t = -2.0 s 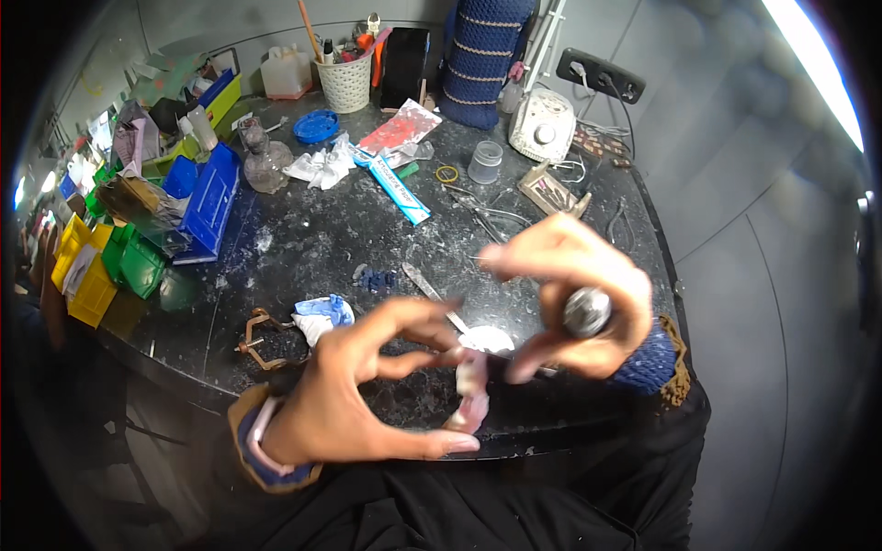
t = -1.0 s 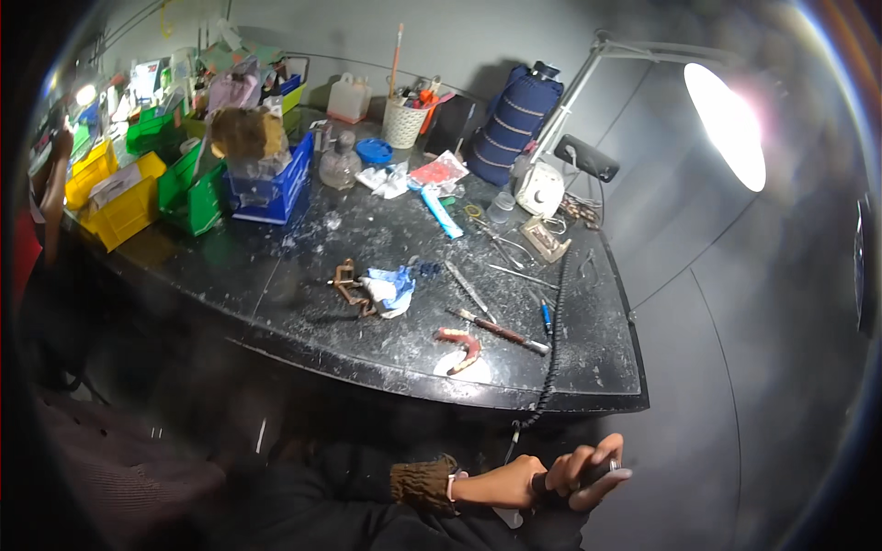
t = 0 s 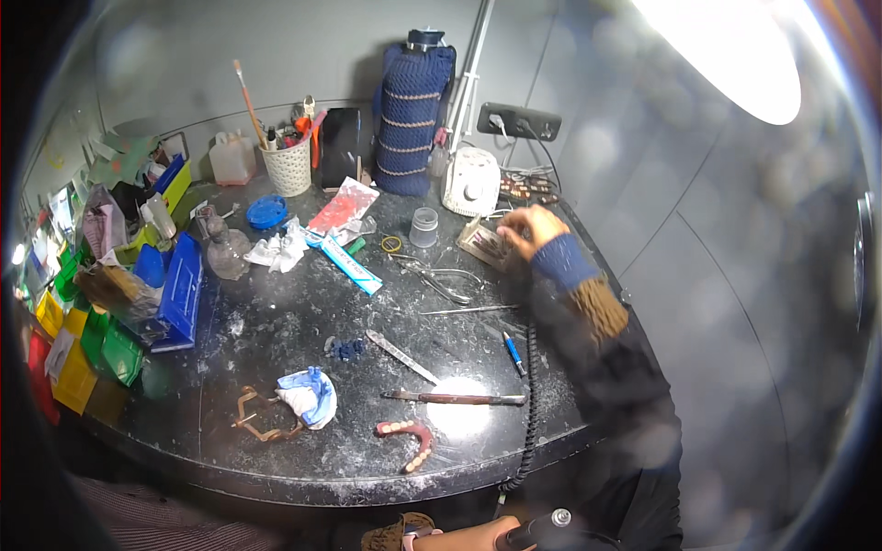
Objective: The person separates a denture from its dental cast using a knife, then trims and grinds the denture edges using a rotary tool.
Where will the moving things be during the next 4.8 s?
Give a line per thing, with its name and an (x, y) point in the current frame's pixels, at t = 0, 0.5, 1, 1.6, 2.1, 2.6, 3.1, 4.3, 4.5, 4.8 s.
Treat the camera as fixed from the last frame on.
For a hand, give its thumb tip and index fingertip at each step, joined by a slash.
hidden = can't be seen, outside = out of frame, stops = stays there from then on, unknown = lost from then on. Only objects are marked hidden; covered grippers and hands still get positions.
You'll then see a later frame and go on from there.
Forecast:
black rotary handpiece with coiled cord: (535, 532) (537, 528) (496, 501) (502, 510) (550, 500) (605, 411) (501, 388) (473, 429) (478, 436) (473, 428)
metal grinding bur: hidden hidden (500, 365) (493, 496) (587, 463) (638, 295) (506, 385) (470, 465) (479, 475) (468, 467)
left hand: outside outside (520, 544)/(476, 540) outside/(519, 528) (555, 536)/(545, 531) (450, 472)/(434, 412) (457, 485)/(400, 391) (458, 472)/(405, 412) (461, 473)/(409, 415) (460, 471)/(412, 416)
right hand: (498, 233)/(503, 228) (479, 238)/(482, 233) (490, 312)/(478, 318) (496, 466)/(501, 468) outside/(542, 533) (659, 378)/(556, 361) (497, 423)/(478, 389) (464, 495)/(463, 437) (464, 495)/(461, 435) (466, 495)/(454, 429)

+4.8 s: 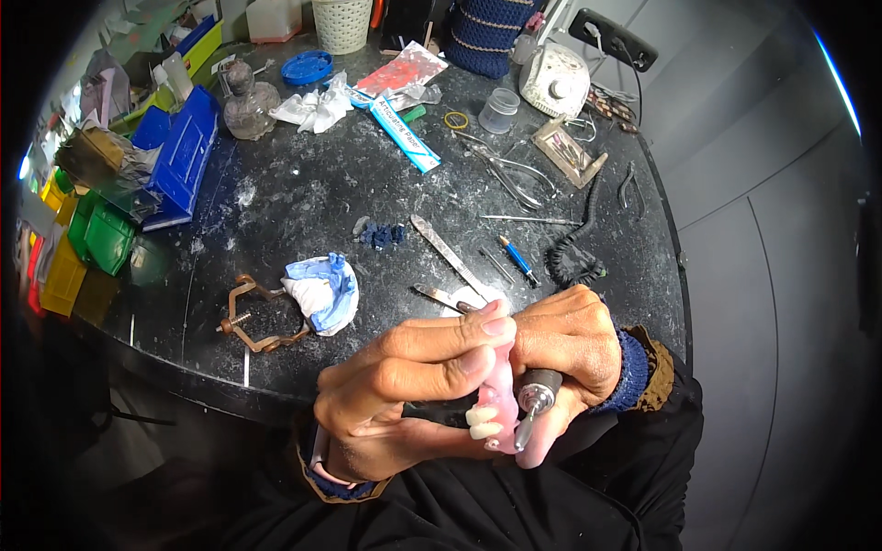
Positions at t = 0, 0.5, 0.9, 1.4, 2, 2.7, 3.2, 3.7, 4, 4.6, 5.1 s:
pink denture with white teeth: (498, 391) (499, 382) (496, 381) (490, 377) (483, 380) (486, 379) (490, 375) (452, 370) (444, 378) (502, 421) (501, 424)
black rotary handpiece with coiled cord: (542, 382) (554, 372) (558, 380) (555, 375) (544, 361) (547, 368) (554, 368) (582, 379) (577, 368) (561, 375) (547, 392)
metal grinding bur: (524, 431) (527, 426) (526, 443) (521, 437) (509, 410) (520, 422) (528, 426) (595, 429) (585, 410) (541, 410) (522, 436)
left hand: (517, 438)/(488, 365) (510, 438)/(487, 356) (511, 438)/(485, 351) (508, 436)/(482, 348) (502, 447)/(475, 329) (506, 449)/(470, 326) (507, 445)/(464, 325) (495, 379)/(428, 309) (480, 362)/(417, 343) (499, 400)/(499, 399) (492, 415)/(513, 415)
right hand: (511, 466)/(517, 377) (512, 455)/(542, 361) (506, 450)/(547, 354) (508, 439)/(557, 348) (512, 444)/(530, 338) (509, 433)/(541, 344) (506, 428)/(549, 341) (492, 419)/(498, 370) (493, 398)/(498, 374) (524, 467)/(531, 381) (505, 468)/(522, 396)

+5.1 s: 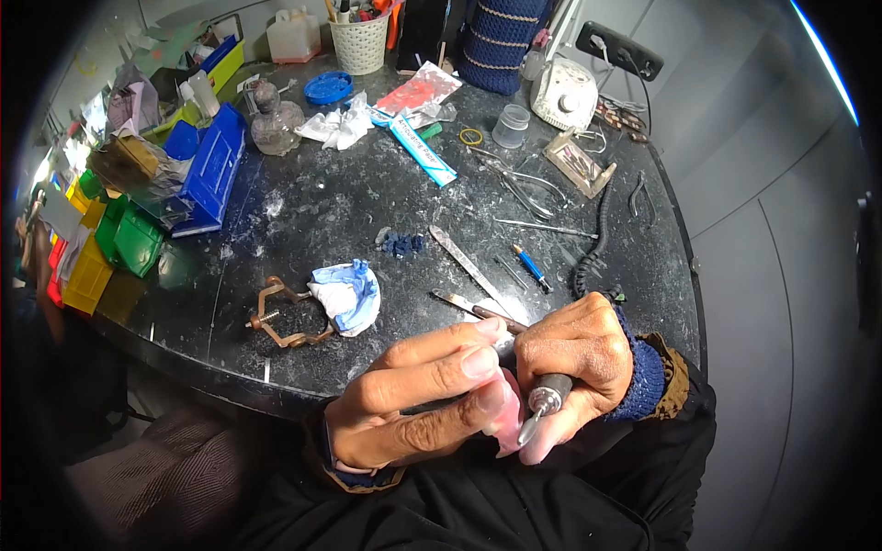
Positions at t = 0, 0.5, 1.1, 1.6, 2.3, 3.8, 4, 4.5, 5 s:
pink denture with white teeth: (507, 412) (504, 414) (510, 416) (509, 415) (512, 416) (499, 384) (484, 377) (481, 330) (440, 348)
black rotary handpiece with coiled cord: (553, 386) (550, 381) (552, 384) (552, 396) (555, 401) (591, 391) (600, 393) (600, 352) (539, 345)
metal grinding bur: (529, 428) (526, 424) (532, 432) (535, 448) (535, 457) (594, 454) (603, 453) (591, 402) (490, 362)
left hand: (500, 407)/(514, 396) (494, 402)/(510, 395) (515, 414)/(512, 383) (517, 427)/(513, 384) (521, 425)/(514, 382) (500, 374)/(496, 357) (491, 392)/(457, 311) (458, 404)/(438, 395) (451, 397)/(459, 403)
right hand: (512, 459)/(530, 391) (511, 458)/(530, 378) (520, 463)/(542, 377) (516, 461)/(546, 381) (515, 466)/(554, 379) (507, 423)/(521, 363) (513, 392)/(512, 361) (512, 387)/(533, 325) (478, 381)/(556, 343)

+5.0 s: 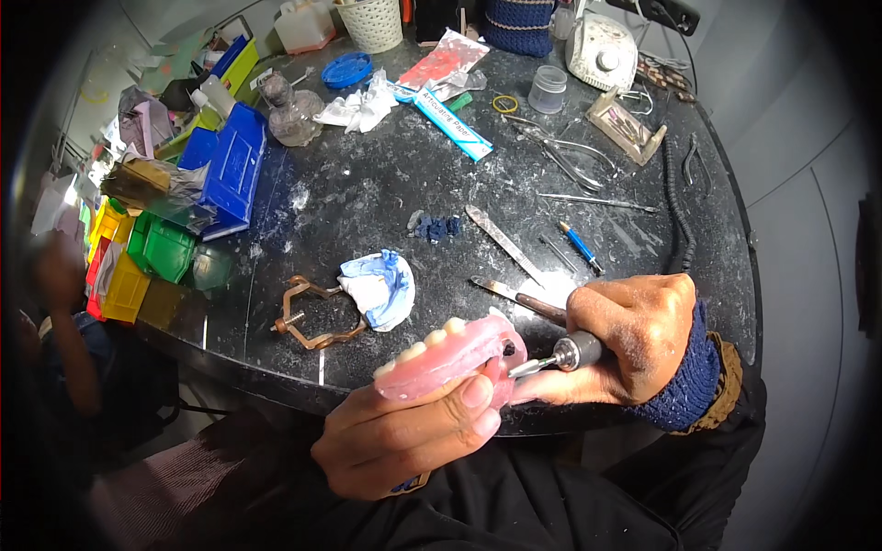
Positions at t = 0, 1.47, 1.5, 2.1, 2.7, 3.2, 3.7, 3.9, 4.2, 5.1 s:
pink denture with white teeth: (469, 354) (510, 364) (509, 366) (503, 399) (505, 403) (500, 394) (531, 408) (538, 403) (544, 405) (532, 372)
black rotary handpiece with coiled cord: (583, 349) (642, 364) (641, 368) (643, 383) (645, 379) (648, 371) (591, 387) (596, 394) (600, 397) (645, 390)
metal grinding bur: (526, 368) (646, 393) (646, 398) (644, 430) (649, 425) (653, 405) (562, 424) (568, 443) (573, 447) (679, 434)
left hand: (482, 406)/(485, 421) (451, 468)/(450, 405) (390, 466)/(423, 387) (400, 427)/(503, 339) (411, 481)/(510, 329) (511, 460)/(478, 332) (534, 466)/(516, 378) (535, 461)/(524, 362) (538, 463)/(531, 360) (529, 409)/(491, 327)
right hand: (512, 390)/(603, 344) (548, 374)/(556, 358) (552, 373)/(559, 357) (554, 392)/(544, 372) (551, 399)/(537, 361) (553, 457)/(566, 361) (530, 465)/(569, 384) (526, 457)/(582, 379) (535, 469)/(576, 376) (539, 416)/(553, 371)

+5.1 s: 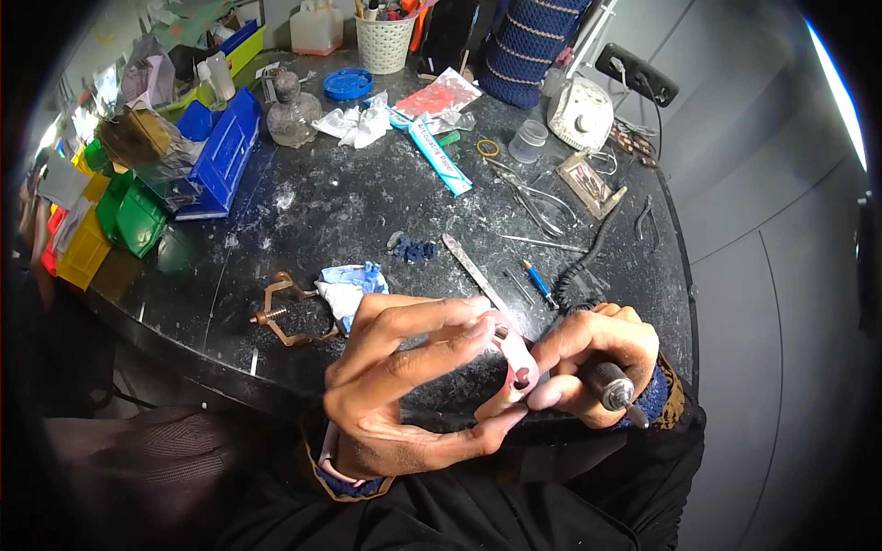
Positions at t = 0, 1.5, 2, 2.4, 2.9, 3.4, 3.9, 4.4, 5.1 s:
pink denture with white teeth: (515, 368) (515, 447) (512, 434) (510, 433) (510, 437) (509, 433) (510, 437) (510, 432) (509, 414)
black rotary handpiece with coiled cord: (606, 382) (554, 387) (556, 385) (552, 391) (556, 395) (555, 394) (557, 396) (560, 389) (613, 368)
metal grinding bur: (637, 415) (529, 417) (531, 412) (528, 417) (531, 422) (530, 421) (531, 423) (532, 421) (629, 382)
left hand: (505, 405)/(492, 325) (477, 407)/(499, 402) (482, 412)/(498, 397) (485, 407)/(498, 395) (492, 414)/(500, 397) (488, 409)/(500, 396) (495, 418)/(503, 399) (496, 421)/(501, 402) (487, 394)/(506, 355)
right hand: (521, 404)/(532, 368) (495, 429)/(545, 367) (497, 422)/(551, 362) (495, 421)/(553, 363) (501, 413)/(562, 362) (502, 417)/(559, 359) (502, 417)/(563, 359) (507, 403)/(571, 353) (526, 390)/(512, 351)

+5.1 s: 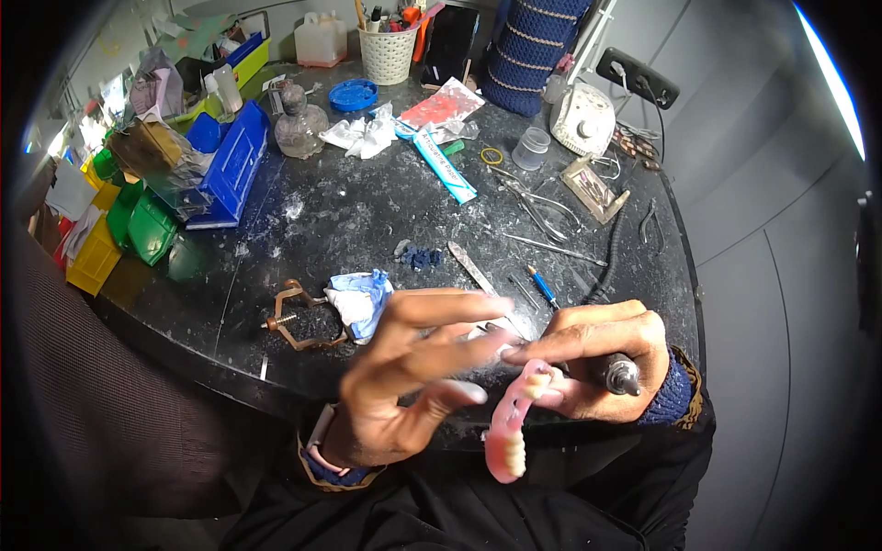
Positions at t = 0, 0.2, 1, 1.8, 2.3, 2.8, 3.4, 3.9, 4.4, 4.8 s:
pink denture with white teeth: (513, 417) (522, 462) (519, 411) (527, 466) (513, 352) (524, 356) (515, 353) stops
black rotary handpiece with coiled cord: (615, 372) (613, 399) (643, 361) (623, 376) (577, 366) (559, 381) (555, 383) (554, 385) (560, 378) (561, 378)
metal grinding bur: (631, 386) (624, 417) (693, 368) (671, 383) (549, 390) hidden hidden hidden (536, 390) (536, 393)
left hand: (491, 398)/(508, 360) (519, 441)/(547, 394) (471, 397)/(494, 382) (503, 416)/(535, 433) (505, 429)/(491, 392) (502, 413)/(510, 383) (499, 416)/(503, 376) stops
right hand: (530, 395)/(515, 356) (538, 426)/(512, 395) (551, 401)/(551, 364) (545, 419)/(537, 388) (533, 437)/(557, 368) (501, 436)/(549, 367) (497, 428)/(553, 363) (500, 429)/(559, 361) (505, 439)/(560, 361) (508, 436)/(567, 361)

